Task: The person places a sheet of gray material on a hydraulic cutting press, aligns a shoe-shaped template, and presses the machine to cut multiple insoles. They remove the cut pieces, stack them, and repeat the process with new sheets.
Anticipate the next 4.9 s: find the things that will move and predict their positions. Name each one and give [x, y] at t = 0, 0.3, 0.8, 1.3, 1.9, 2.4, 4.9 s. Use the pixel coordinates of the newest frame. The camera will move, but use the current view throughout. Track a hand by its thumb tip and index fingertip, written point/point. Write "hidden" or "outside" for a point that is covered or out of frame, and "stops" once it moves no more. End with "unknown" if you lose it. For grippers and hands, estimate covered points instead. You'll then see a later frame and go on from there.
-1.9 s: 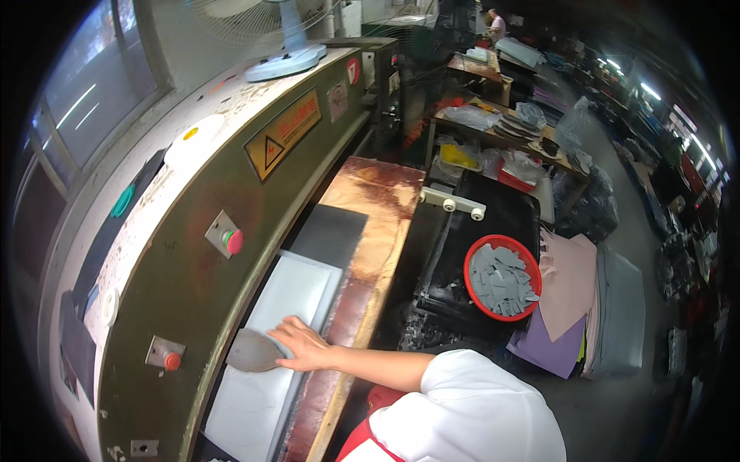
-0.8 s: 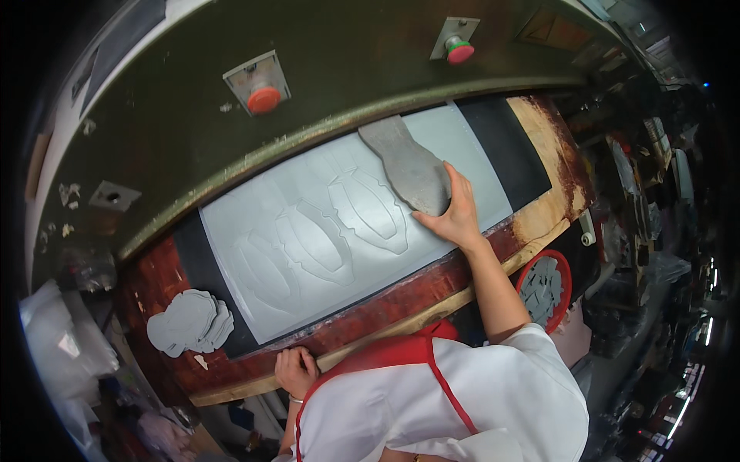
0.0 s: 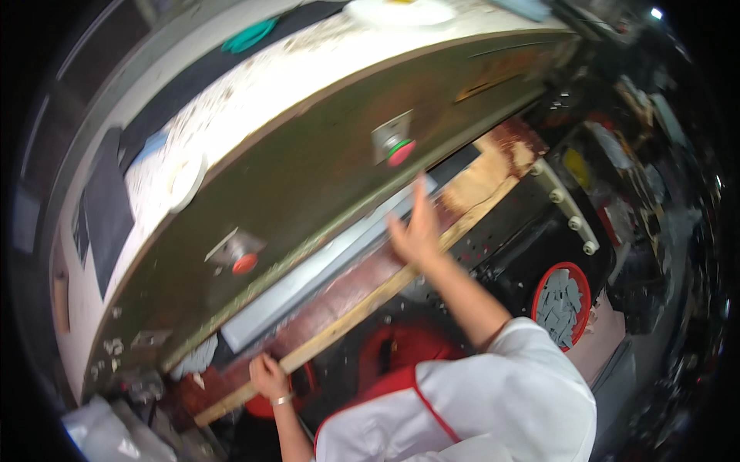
shoe-shaped cutting template: [340, 217] [363, 211] [371, 229] [419, 240] [398, 222] hidden [516, 248]
large gray sheet of material: [318, 271] [318, 271] [337, 262] [361, 289] [353, 286] [332, 271] [340, 272]
red-brown wooden sliding press board: [353, 289] [398, 252] [382, 312] [382, 312] [368, 305] [350, 288] [453, 256]
left hand: [266, 358]/[267, 358] [269, 355]/[268, 356] [275, 372]/[263, 366] [307, 406]/[303, 406] [293, 394]/[290, 392] [246, 346]/[247, 345] unknown
right hand: [387, 217]/[410, 182] [390, 281]/[394, 282] [389, 266]/[398, 228] [439, 284]/[458, 248] [416, 253]/[433, 214] [366, 145]/[429, 109] [456, 294]/[462, 275]

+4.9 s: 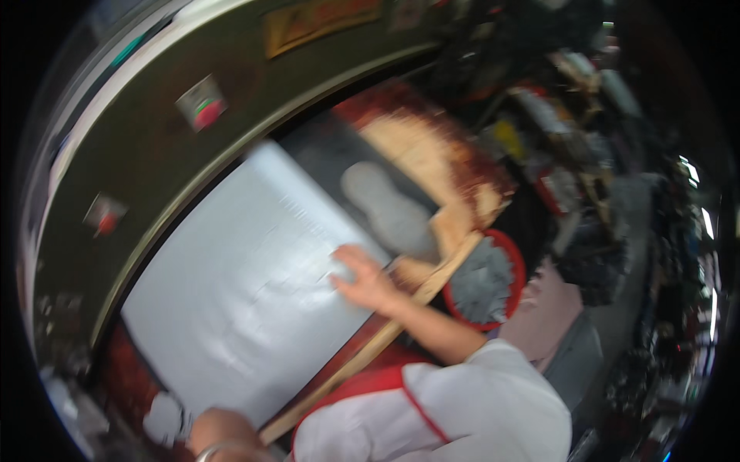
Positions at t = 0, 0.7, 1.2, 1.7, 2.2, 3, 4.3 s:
large gray sheet of material: [249, 289] [244, 297] [257, 273] [250, 273] [249, 308] [248, 303] [250, 278]
small bunch of gray insole cutouts: hidden [278, 258] [283, 310] [259, 297] [151, 300] [70, 298] [214, 372]
right hand: [337, 274]/[339, 252] [346, 289]/[336, 273] [326, 329]/[317, 317] [310, 306]/[297, 306] [322, 344]/[315, 325] [309, 348]/[299, 335] [242, 385]/[233, 369]

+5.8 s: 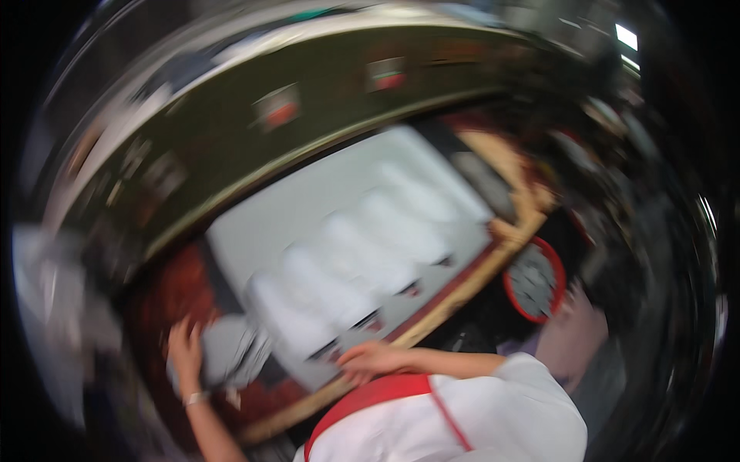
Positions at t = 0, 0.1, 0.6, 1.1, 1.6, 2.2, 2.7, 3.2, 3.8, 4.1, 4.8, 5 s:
large gray sheet of material: [347, 248] [358, 245] [374, 232] [361, 242] [335, 245] stops
stack of gray cut insoles: [225, 351] [230, 347] [234, 360] [238, 375] [243, 392] [189, 407] [196, 404] [197, 392] [157, 460] outside outside outside
left hand: [196, 332]/[193, 323] [198, 323]/[196, 318] [209, 347]/[210, 340] [228, 365]/[222, 342] [223, 408]/[208, 378] [253, 425]/[241, 402] [232, 426]/[180, 390] [231, 405]/[186, 383] outside outside outside outside
right hand: [346, 363]/[340, 364] [331, 363]/[325, 363] [366, 331]/[358, 330] [345, 336]/[337, 334] [284, 360]/[283, 348] [218, 430]/[211, 366] [238, 413]/[230, 379] [225, 392]/[226, 364] [169, 442]/[177, 429] outside outside outside

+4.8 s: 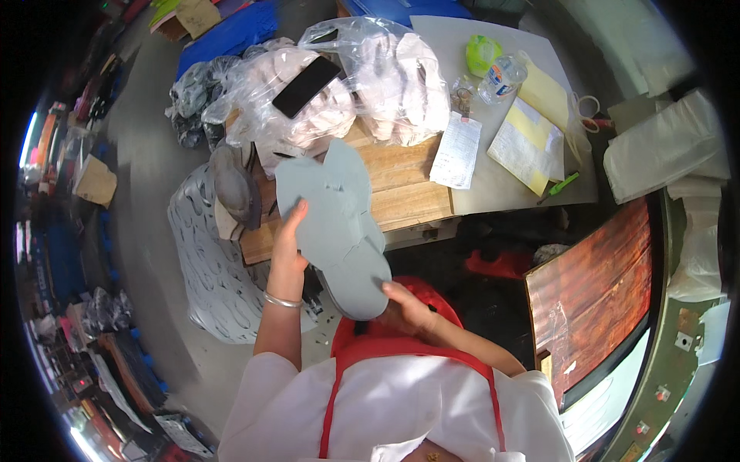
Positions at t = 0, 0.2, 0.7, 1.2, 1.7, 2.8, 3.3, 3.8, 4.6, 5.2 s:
shoe-shaped cutting template: outside outside outside outside outside outside outside outside [609, 388] [600, 397]
large gray sheet of material: [607, 407] [607, 407] [607, 407] [607, 407] [607, 407] [590, 419] [579, 411] [590, 408] [611, 414] [584, 425]
red-brown wooden sliding press board: [592, 312] [592, 312] [592, 312] [592, 312] [592, 312] [592, 312] [592, 312] [592, 312] [592, 312] [572, 406]
stack of gray cut insoles: [332, 237] [335, 230] [347, 205] [350, 204] [379, 444] stops
left hand: [306, 201]/[310, 194] [312, 193]/[316, 190] [299, 158]/[292, 160] [322, 227]/[326, 213] [512, 408]/[522, 411] [577, 362]/[577, 348] [565, 395]/[564, 384] [581, 381]/[589, 368] [580, 390]/[592, 379] [584, 388]/[591, 379]
right hand: [391, 277]/[358, 276] [379, 268]/[349, 269] [411, 263]/[393, 273] [447, 324]/[436, 320] [492, 429]/[492, 422] [554, 453]/[549, 454] outside outside [581, 399]/[600, 398] [581, 411]/[600, 410]

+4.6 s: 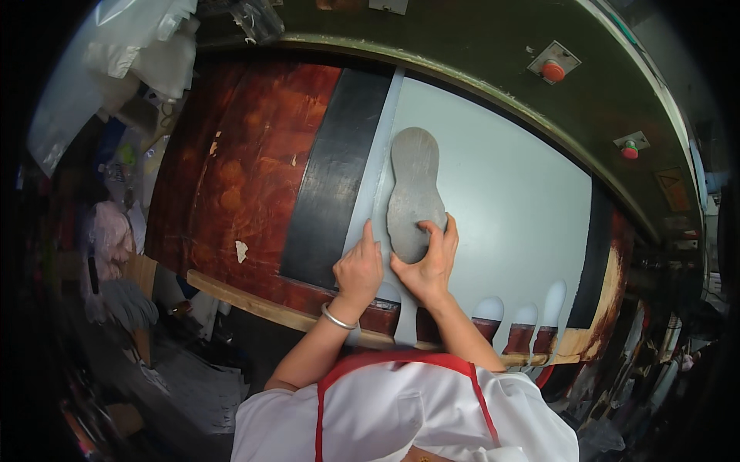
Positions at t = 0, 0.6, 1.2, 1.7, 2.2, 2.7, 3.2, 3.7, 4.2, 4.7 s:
shoe-shaped cutting template: [415, 194] [413, 220] [408, 246] [405, 265] [375, 308] [423, 375] [460, 349] [460, 349] [460, 349] [431, 364]
large gray sheet of material: [486, 214] [477, 264] [447, 314] [456, 315] [446, 342] [431, 363] [447, 336] [452, 301] [457, 328] [438, 354]
red-brown wooden sliding press board: [399, 219] [423, 263] [419, 328] [417, 356] [399, 417] [399, 417] [420, 378] [445, 340] [436, 355] [418, 372]
left hand: [377, 245]/[367, 220] [367, 239]/[362, 221] [351, 294]/[344, 296] [350, 295]/[343, 300] [332, 358]/[322, 356] [326, 389]/[319, 391] [332, 345]/[324, 347] [339, 284]/[332, 286] [326, 316]/[324, 320] [315, 378]/[308, 375]
right hand: [399, 251]/[427, 218] [421, 263]/[467, 226] [591, 333]/[609, 342] [480, 346]/[495, 338] [362, 342]/[395, 315] [409, 386]/[440, 370] [575, 331]/[599, 329] [556, 318]/[582, 325] [492, 345]/[489, 352] [406, 378]/[443, 353]

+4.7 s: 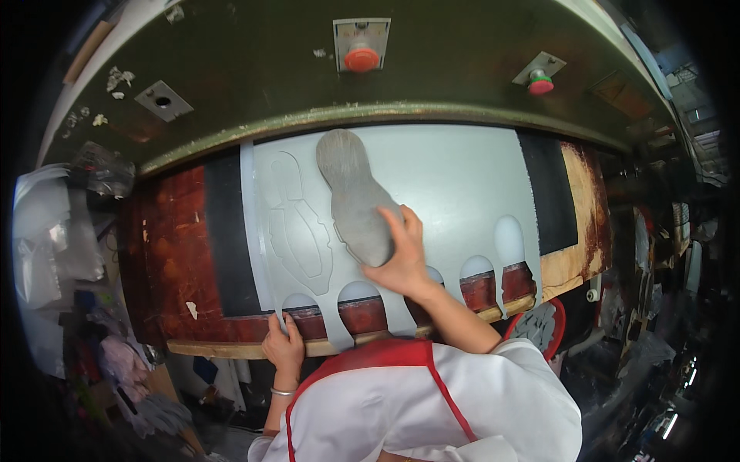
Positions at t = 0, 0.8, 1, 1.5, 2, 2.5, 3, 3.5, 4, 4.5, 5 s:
shoe-shaped cutting template: [358, 199] [414, 146] [414, 146] [414, 146] [414, 146] [435, 167] [459, 159] [451, 126] [451, 126] [451, 126] [451, 165]
large gray sheet of material: [399, 225] [376, 199] [372, 179] [391, 168] [386, 191] [387, 212] [384, 214] [371, 168] [393, 152] [376, 167] [379, 194]
red-brown wooden sliding press board: [376, 243] [376, 219] [378, 192] [454, 181] [465, 209] [389, 222] [392, 225] [390, 166] [450, 165] [458, 196] [405, 190]
left hand: [288, 316]/[282, 317] [270, 259]/[269, 261] [257, 216]/[259, 219] [239, 189]/[232, 190] [240, 249]/[245, 249] [261, 293]/[267, 304] [257, 284]/[262, 295] [243, 179]/[246, 191] [232, 151]/[231, 160] [226, 198]/[235, 206] [232, 268]/[233, 286]
right hand: [370, 261]/[385, 202] [498, 104]/[545, 96] [511, 80]/[560, 89] [462, 155]/[469, 163] [466, 196]/[486, 180] [443, 226]/[471, 186] [458, 206]/[494, 168] [506, 62]/[558, 74] [455, 133]/[457, 150] [473, 182]/[485, 180] [448, 224]/[478, 190]

